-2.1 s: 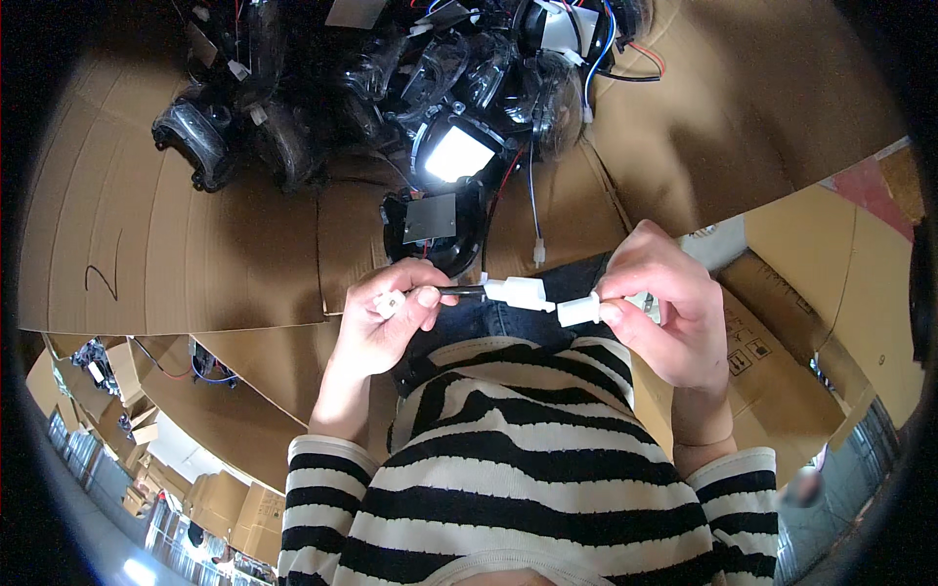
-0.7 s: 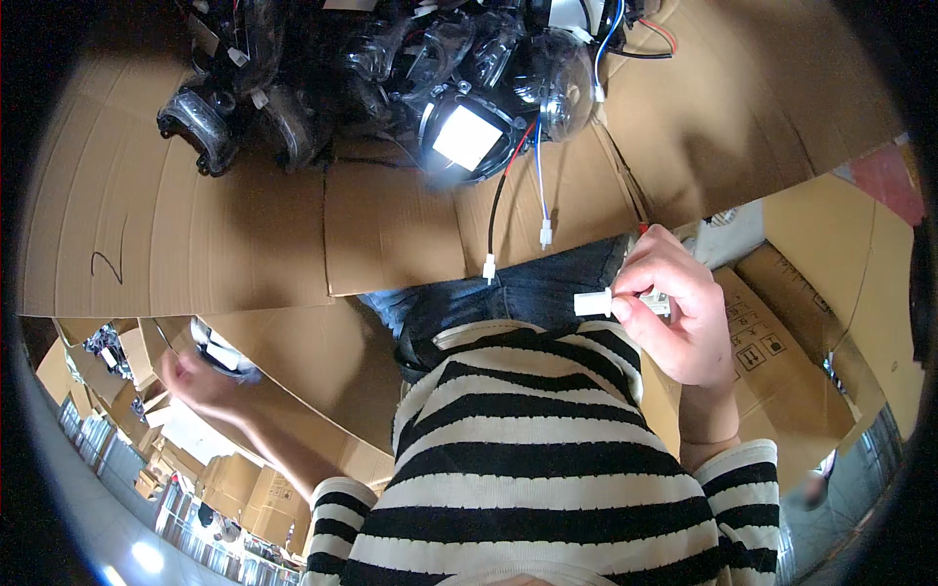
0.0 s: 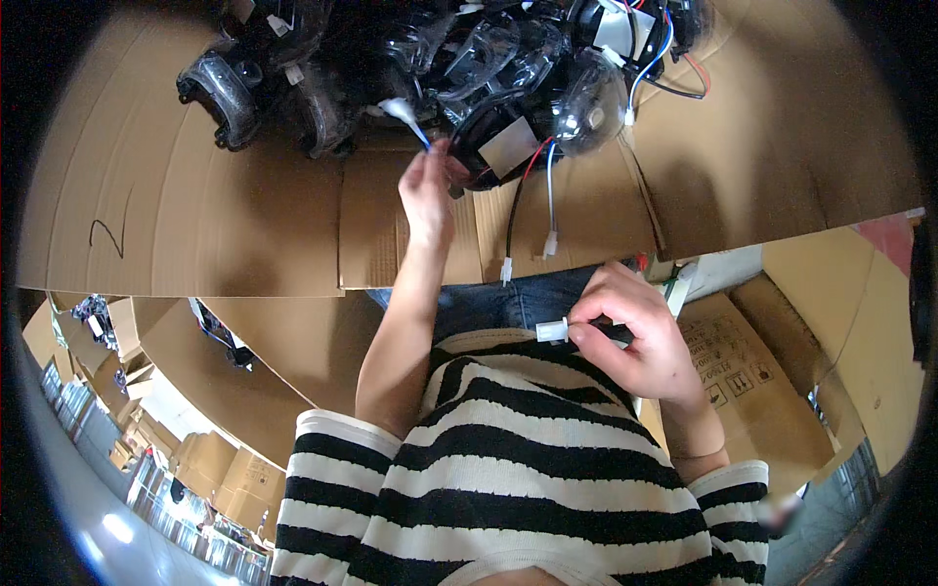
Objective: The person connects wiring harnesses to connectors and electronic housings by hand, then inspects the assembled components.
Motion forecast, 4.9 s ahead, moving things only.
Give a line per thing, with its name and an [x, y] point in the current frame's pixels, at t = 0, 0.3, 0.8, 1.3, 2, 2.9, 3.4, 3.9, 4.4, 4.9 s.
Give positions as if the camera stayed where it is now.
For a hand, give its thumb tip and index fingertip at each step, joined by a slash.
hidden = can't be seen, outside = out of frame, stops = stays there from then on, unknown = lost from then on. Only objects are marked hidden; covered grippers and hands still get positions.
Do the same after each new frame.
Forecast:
white test plug with lead: [553, 331] [544, 328] [569, 312] [559, 301] [637, 320] [608, 336] [602, 346] [592, 347] [581, 281] [587, 242]
black lamp housing with wires: [498, 145] [454, 179] [492, 202] [522, 215] [544, 213] [189, 386] [238, 354] hidden hidden hidden
black lamp housing with wires: [589, 105] [589, 105] [589, 105] [589, 105] [589, 105] [589, 105] [589, 105] [596, 112] [625, 148] [620, 142]
left hand: [434, 151]/[446, 152] [471, 225]/[485, 204] [480, 299]/[493, 301] [516, 319]/[528, 312] [493, 319]/[522, 307] [144, 503]/[138, 490] [411, 273]/[427, 251] [508, 216]/[522, 205] [536, 252]/[564, 227] [539, 241]/[572, 202]
right hand: [576, 328]/[580, 329] [567, 326]/[576, 324] [591, 320]/[604, 313] [588, 303]/[603, 298] [661, 324]/[660, 317] [628, 333]/[637, 334] [621, 347]/[630, 345] [614, 346]/[620, 346] [598, 291]/[605, 291] [600, 255]/[608, 259]

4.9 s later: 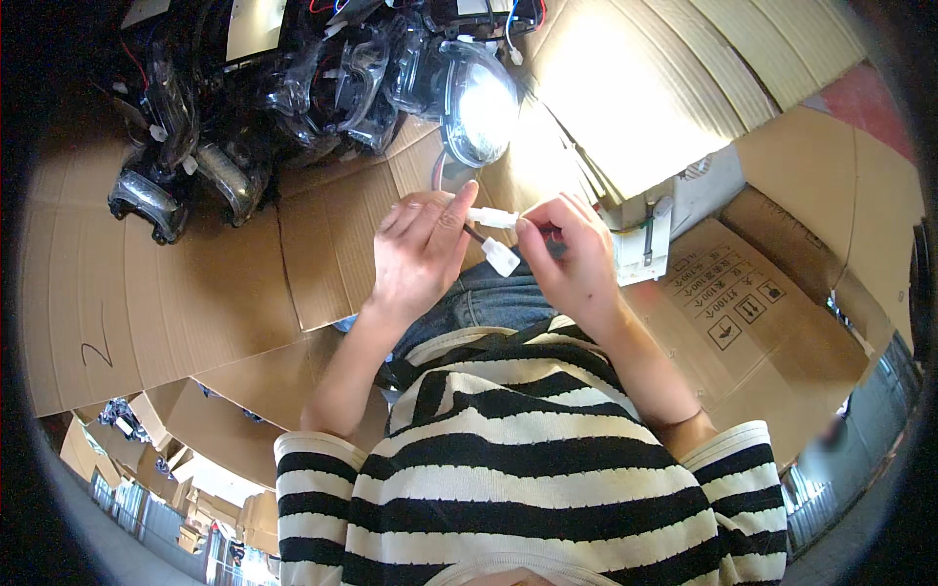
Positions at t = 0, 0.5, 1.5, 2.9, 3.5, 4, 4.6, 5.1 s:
white test plug with lead: [503, 220] [557, 281] [599, 256] [572, 268] [575, 254] [620, 286] [542, 302] [487, 291]
black lamp housing with wires: [479, 105] [494, 107] [531, 163] hidden hidden hidden hidden hidden
black lamp housing with wires: [485, 10] [485, 10] [485, 10] [478, 2] outside [380, 141] [410, 204] [395, 166]
left hand: [461, 232]/[475, 184] [470, 272]/[496, 240] [307, 316]/[328, 283] [520, 30]/[502, 21] [493, 62]/[532, 43] [442, 199]/[436, 185] [460, 231]/[459, 177] [428, 228]/[428, 164]
right hand: [522, 228]/[532, 230] [579, 281]/[588, 284] [617, 258]/[621, 264] [594, 269]/[599, 276] [595, 257]/[600, 258] [635, 290]/[641, 291] [552, 307]/[562, 297] [513, 296]/[525, 295]

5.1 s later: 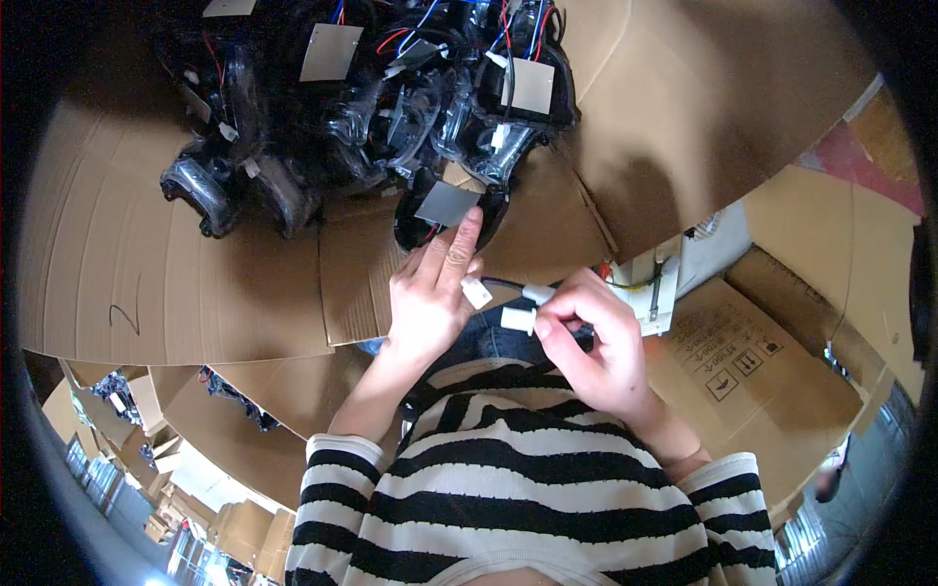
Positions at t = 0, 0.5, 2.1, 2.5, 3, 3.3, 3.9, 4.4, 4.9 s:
white test plug with lead: [517, 319] [500, 291] [552, 348] [558, 365] [557, 346] [550, 323] [534, 363] [552, 334] [574, 324]
black lamp housing with wires: [450, 209] [440, 216] [478, 258] [492, 260] [501, 273] [504, 275] [185, 434] hidden hidden
left hand: [465, 266]/[476, 212] [461, 248]/[464, 199] [470, 348]/[477, 361] [479, 344]/[477, 368] [472, 320]/[471, 349] [482, 318]/[483, 344] [159, 564]/[149, 549] [513, 105]/[506, 88] [530, 52]/[507, 51]
right hand: [538, 325]/[548, 325] [521, 299]/[536, 298] [576, 340]/[583, 330] [587, 361]/[588, 352] [591, 354]/[591, 340] [576, 330]/[577, 316] [557, 364]/[566, 363] [573, 344]/[578, 341] [592, 334]/[591, 332]

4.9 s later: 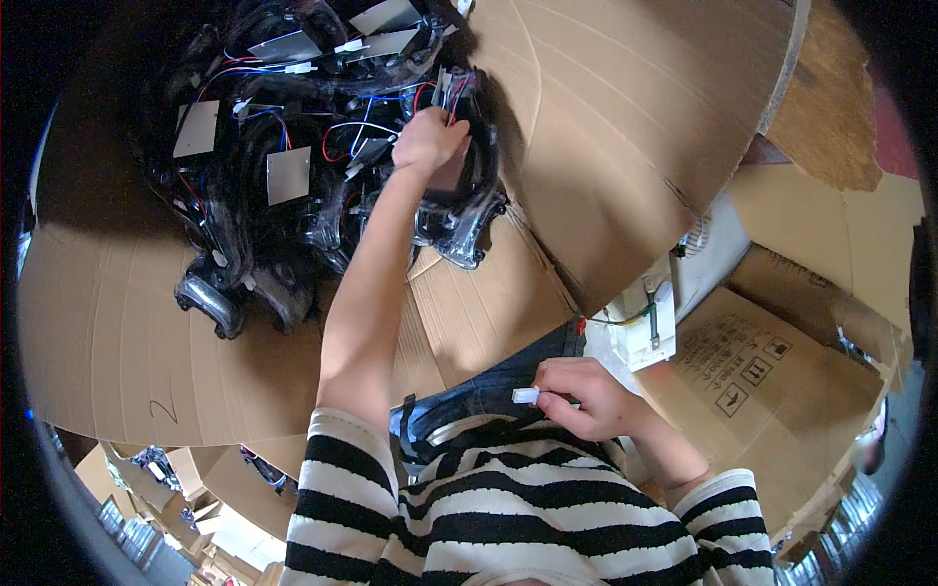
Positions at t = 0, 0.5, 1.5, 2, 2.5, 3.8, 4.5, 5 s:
white test plug with lead: [525, 396] [564, 351] [468, 404] [468, 413] [485, 405] [502, 402] [525, 431] [533, 438]
black lamp housing with wires: [459, 161] [475, 196] [454, 361] [484, 360] [438, 345] [423, 334] [418, 331] [401, 374]
left hand: [465, 126]/[448, 127] [456, 213]/[451, 215] [451, 383]/[466, 389] [450, 397]/[466, 400] [430, 392]/[451, 374] [445, 392]/[446, 373] [446, 413]/[446, 402] [343, 486]/[340, 481]
right hand: [542, 403]/[544, 400] [571, 364]/[566, 377] [493, 420]/[493, 415] [493, 426]/[496, 423] [507, 412]/[509, 408] [516, 408]/[523, 412] [546, 433]/[550, 433] [549, 442]/[551, 442]

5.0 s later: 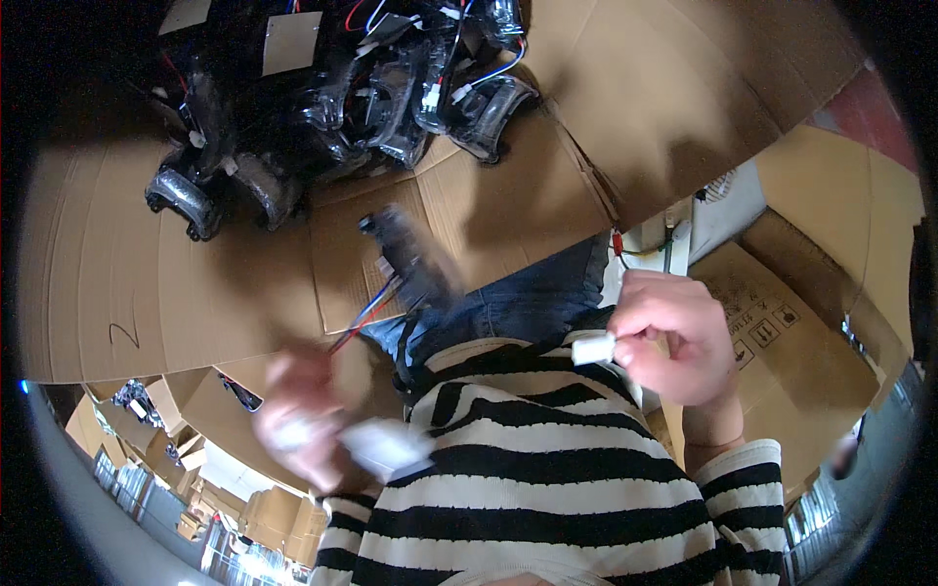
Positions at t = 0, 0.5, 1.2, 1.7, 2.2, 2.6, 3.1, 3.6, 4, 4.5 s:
white test plug with lead: [592, 350] [551, 341] [583, 325] [569, 299] [559, 292] [568, 307] [672, 427] [502, 370] [468, 327] [504, 308]
black lamp housing with wires: [415, 264] [221, 382] hidden hidden hidden hidden hidden hidden hidden hidden
black lamp housing with wires: [491, 117] [491, 117] [496, 124] [464, 142] [403, 167] [398, 172] [403, 164] [424, 211] [409, 220] [422, 207]
left hand: [332, 403]/[328, 395] [171, 412]/[165, 416] [527, 114]/[518, 81] [444, 206]/[447, 162] [405, 198]/[398, 168] [407, 191]/[393, 163] [429, 182]/[422, 177] [384, 233]/[405, 211] [408, 286]/[415, 270] [434, 298]/[449, 278]
right hand: [612, 357]/[616, 357] [579, 341]/[581, 341] [606, 328]/[607, 327] [595, 301]/[597, 301] [581, 294]/[584, 291] [593, 310]/[596, 309] [687, 435]/[682, 416] [525, 371]/[534, 366] [491, 336]/[494, 328] [515, 316]/[524, 310]

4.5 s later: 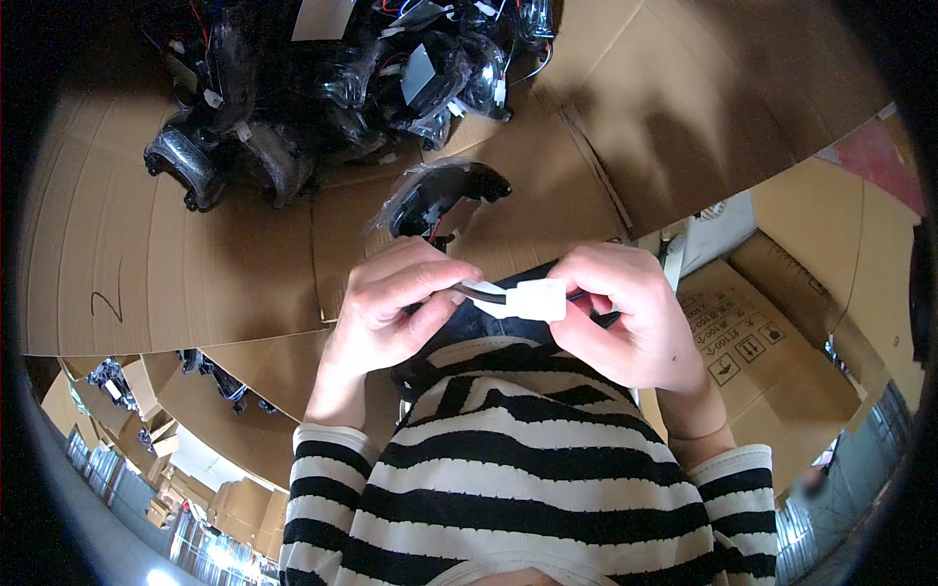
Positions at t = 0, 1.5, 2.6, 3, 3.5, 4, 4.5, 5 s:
white test plug with lead: [539, 305] [608, 333] [594, 318] [545, 326] [548, 323] [554, 293] [550, 305] [549, 319]
black lamp housing with wires: [440, 198] [441, 217] [319, 362] [210, 383] hidden hidden hidden hidden
black lamp housing with wires: [428, 75] [428, 75] [428, 75] [428, 75] [425, 75] [447, 179] [451, 176] [462, 146]
left hand: [453, 293]/[474, 272] [471, 306]/[494, 271] [188, 492]/[177, 488] [174, 418]/[160, 412] [466, 73]/[438, 70] [477, 238]/[461, 227] [476, 140]/[453, 147] [462, 188]/[479, 180]
right hand: [551, 314]/[561, 307] [628, 337]/[626, 335] [612, 323]/[614, 319] [560, 332]/[563, 325] [570, 326]/[568, 321] [574, 298]/[576, 293] [574, 309]/[573, 305] [573, 324]/[577, 318]

